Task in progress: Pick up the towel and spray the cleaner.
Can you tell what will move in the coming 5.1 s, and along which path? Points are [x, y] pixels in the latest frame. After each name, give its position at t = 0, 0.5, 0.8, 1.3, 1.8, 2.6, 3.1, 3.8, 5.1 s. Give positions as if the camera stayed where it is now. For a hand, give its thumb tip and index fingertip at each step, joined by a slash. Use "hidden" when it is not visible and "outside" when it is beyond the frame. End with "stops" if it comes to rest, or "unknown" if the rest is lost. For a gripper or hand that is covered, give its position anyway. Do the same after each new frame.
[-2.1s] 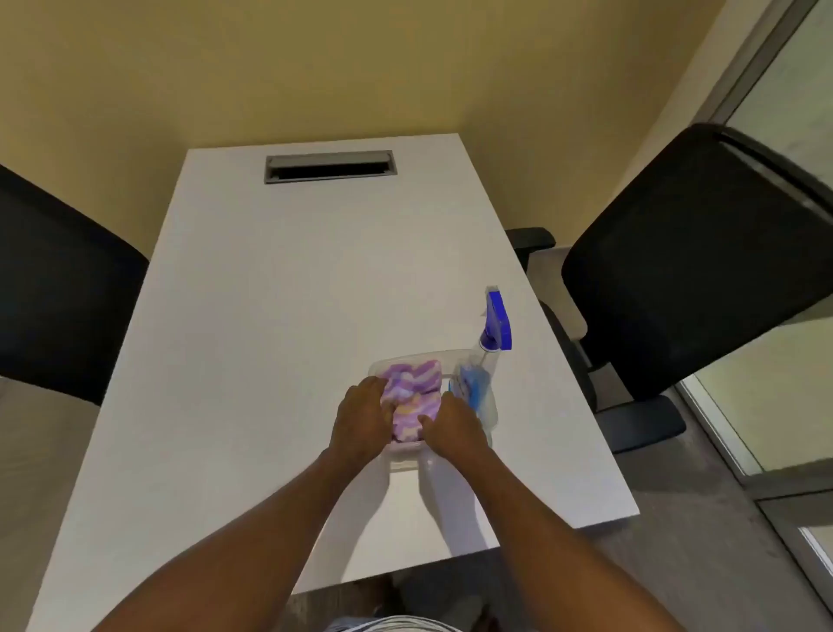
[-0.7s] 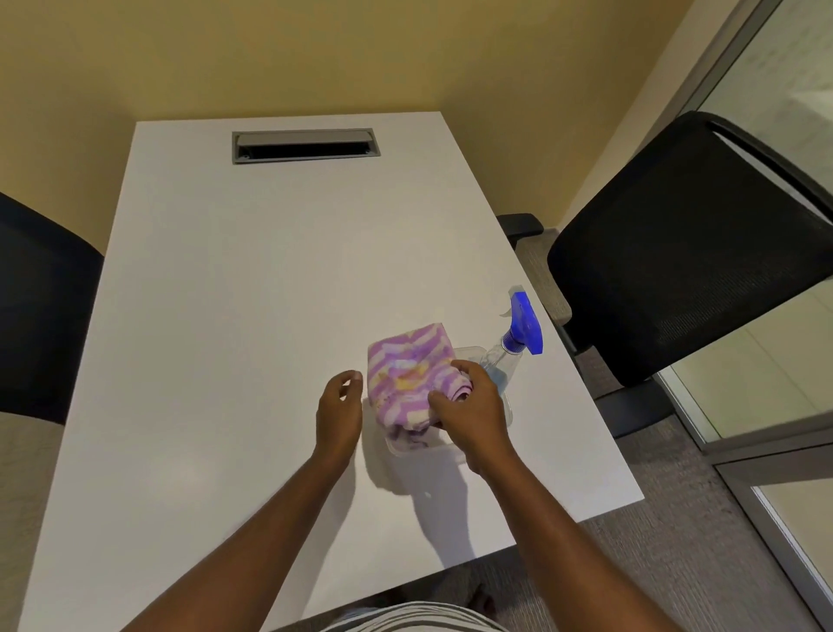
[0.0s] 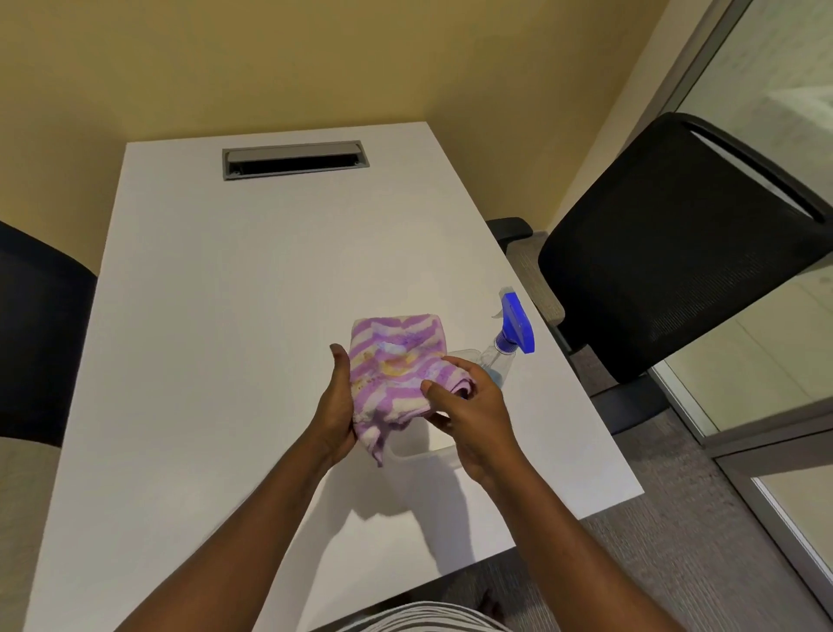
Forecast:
purple and white striped towel: [401, 374] [406, 358] [408, 362] [399, 377] [396, 372] [404, 366] [419, 364] [423, 360] [392, 380]
blue cleaner spray bottle: [498, 356] [498, 356] [498, 356] [498, 356] [491, 365] [517, 434] [530, 452] [552, 483] [483, 361]
left hand: [341, 345]/[392, 353] [342, 333]/[387, 339] [392, 350]/[400, 337] [402, 401]/[393, 357] [400, 419]/[385, 362] [403, 409]/[397, 360] [420, 407]/[412, 357] [430, 399]/[416, 353] [394, 417]/[386, 375]
right hand: [425, 381]/[442, 360] [416, 373]/[445, 342] [419, 379]/[444, 355] [482, 391]/[505, 378] [482, 340]/[493, 321] [466, 338]/[465, 358] [454, 363]/[461, 380] [460, 409]/[475, 423] [464, 339]/[477, 337]

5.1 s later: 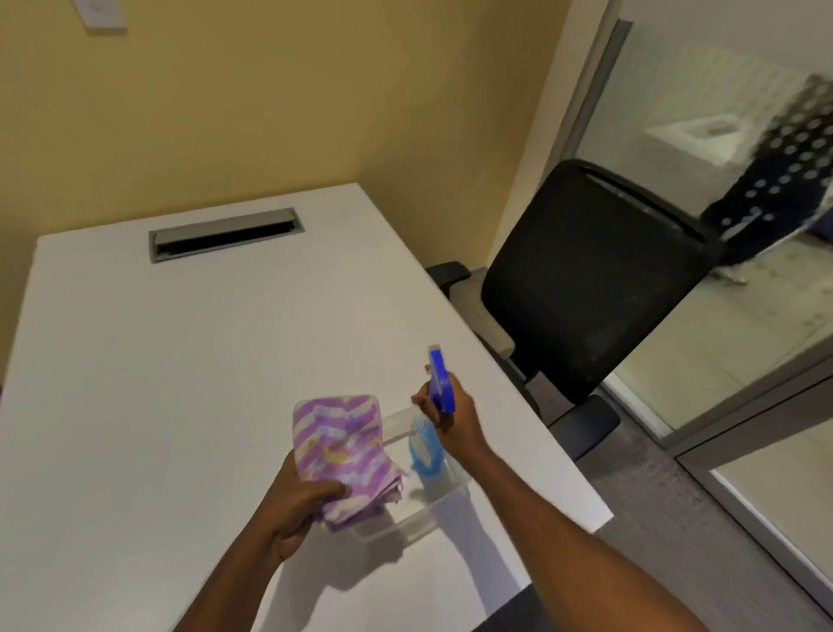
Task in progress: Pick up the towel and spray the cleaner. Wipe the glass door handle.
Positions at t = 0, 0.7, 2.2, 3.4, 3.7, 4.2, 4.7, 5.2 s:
purple and white striped towel: [344, 456] [347, 442] [669, 385] outside outside outside outside outside
blue cleaner spray bottle: [432, 420] [434, 418] [579, 434] hidden hidden hidden hidden hidden
left hand: [349, 498]/[338, 450] [353, 497]/[346, 437] [736, 458]/[612, 356] outside outside outside outside outside
right hand: [411, 401]/[424, 394] [411, 395]/[433, 371] [818, 364]/[681, 359] outside outside outside outside outside

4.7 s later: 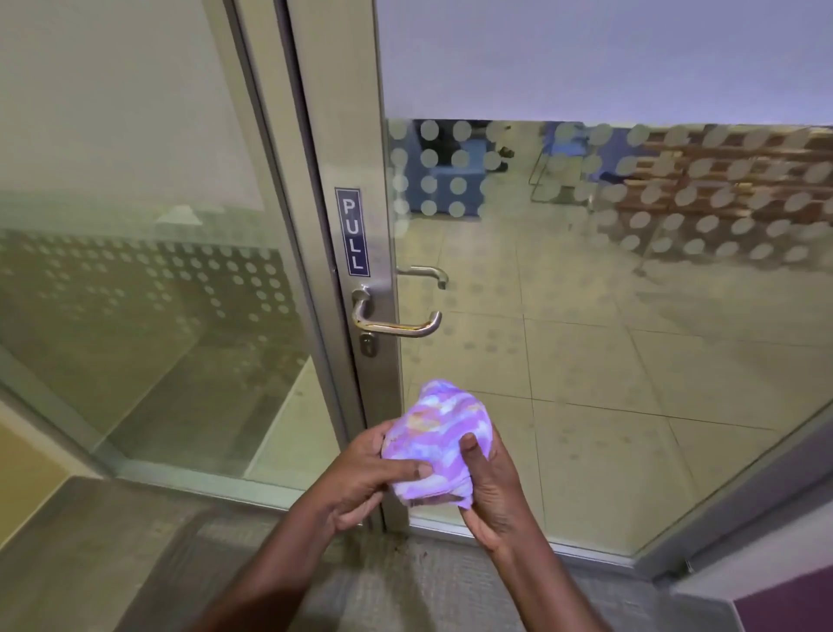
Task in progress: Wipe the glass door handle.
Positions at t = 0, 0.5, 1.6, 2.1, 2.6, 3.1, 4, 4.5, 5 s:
purple and white striped towel: [437, 442] [468, 351] [405, 314] [369, 316] [382, 321] [439, 322] [388, 328] [369, 322] [338, 336]
left hand: [434, 478]/[435, 432] [334, 301]/[315, 274] [327, 236]/[307, 182] [325, 235]/[309, 184] [322, 234]/[309, 184] stops
right hand: [457, 426]/[446, 406] [447, 361]/[466, 340] [375, 323]/[392, 314] [350, 322]/[342, 310] [369, 332]/[353, 327] [439, 334]/[418, 331] [374, 354]/[366, 317] [351, 350]/[346, 314] [324, 364]/[314, 333]

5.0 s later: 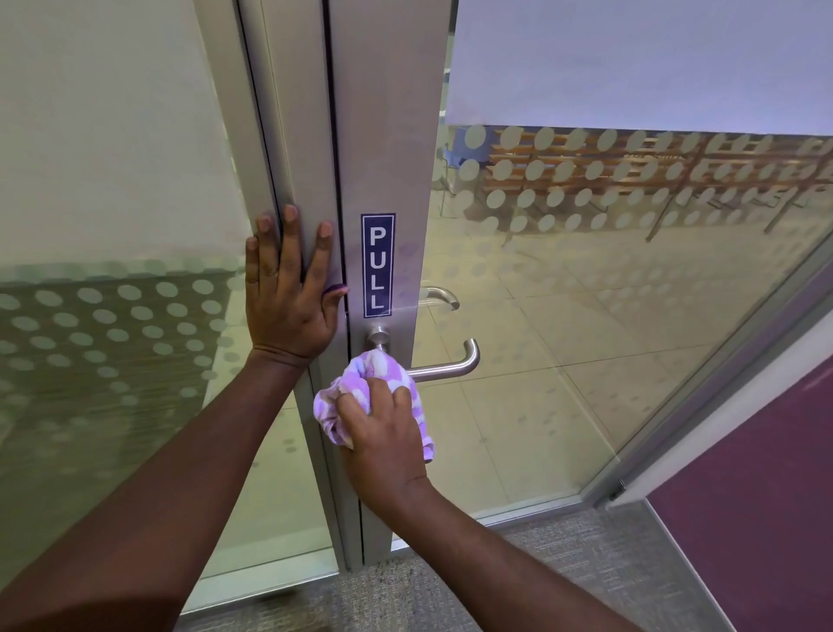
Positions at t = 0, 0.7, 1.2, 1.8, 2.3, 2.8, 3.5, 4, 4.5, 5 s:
purple and white striped towel: [370, 399] [437, 410] [438, 241] [441, 258] [440, 296] [446, 308] [505, 302] [525, 334] [542, 392] [604, 492]
left hand: [341, 275]/[316, 215] [346, 279]/[319, 218] [342, 278]/[320, 219] [341, 278]/[319, 218] [341, 279]/[319, 219] [339, 278]/[318, 219] [342, 270]/[316, 215] [340, 274]/[317, 222] [414, 374]/[400, 324] [566, 562]/[505, 498]
right hand: [360, 438]/[339, 404] [413, 460]/[422, 414] [448, 277]/[432, 253] [443, 276]/[401, 254] [431, 319]/[401, 307] [435, 335]/[409, 332] [500, 339]/[461, 326] [538, 360]/[483, 322] [545, 404]/[544, 347] [629, 495]/[622, 443]

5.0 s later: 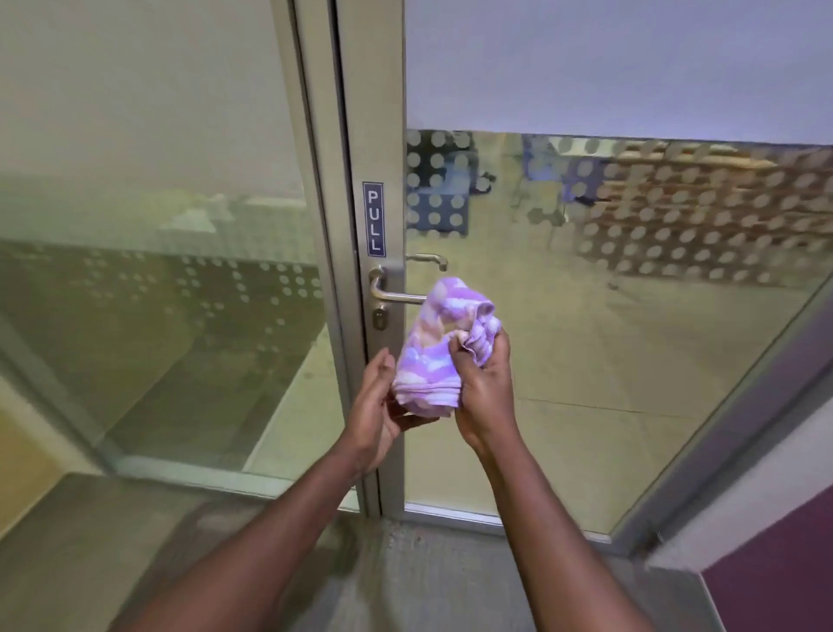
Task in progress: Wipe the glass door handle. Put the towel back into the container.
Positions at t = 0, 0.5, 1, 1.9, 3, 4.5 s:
purple and white striped towel: [444, 347] [386, 426] outside hidden hidden hidden
left hand: [393, 360]/[396, 350] [355, 483]/[301, 438] outside unknown
right hand: [449, 342]/[465, 322] [406, 438]/[428, 404] outside unknown

